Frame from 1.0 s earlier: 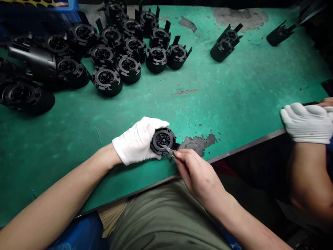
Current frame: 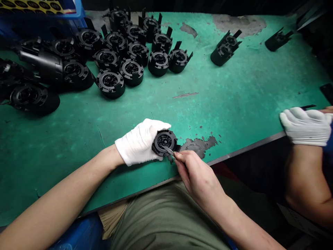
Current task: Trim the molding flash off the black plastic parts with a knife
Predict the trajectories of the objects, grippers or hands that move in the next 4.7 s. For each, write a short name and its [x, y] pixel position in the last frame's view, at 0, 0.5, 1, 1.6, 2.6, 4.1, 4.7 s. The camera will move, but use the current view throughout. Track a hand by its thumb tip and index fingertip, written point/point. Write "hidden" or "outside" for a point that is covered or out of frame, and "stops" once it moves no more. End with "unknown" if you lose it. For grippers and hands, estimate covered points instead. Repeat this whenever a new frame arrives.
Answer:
small metal trimming knife: [171, 152] [171, 152] [171, 152] [176, 157] [169, 153] [185, 150] [179, 147]
left hand: [162, 155]/[169, 127] [159, 152]/[168, 127] [159, 152]/[168, 127] [158, 165]/[172, 126] [158, 155]/[170, 129] [170, 161]/[165, 123] [168, 163]/[174, 125]
right hand: [178, 163]/[175, 160] [180, 163]/[178, 162] [180, 163]/[178, 163] [186, 164]/[180, 159] [181, 161]/[174, 157] [186, 157]/[181, 146] [191, 158]/[181, 143]

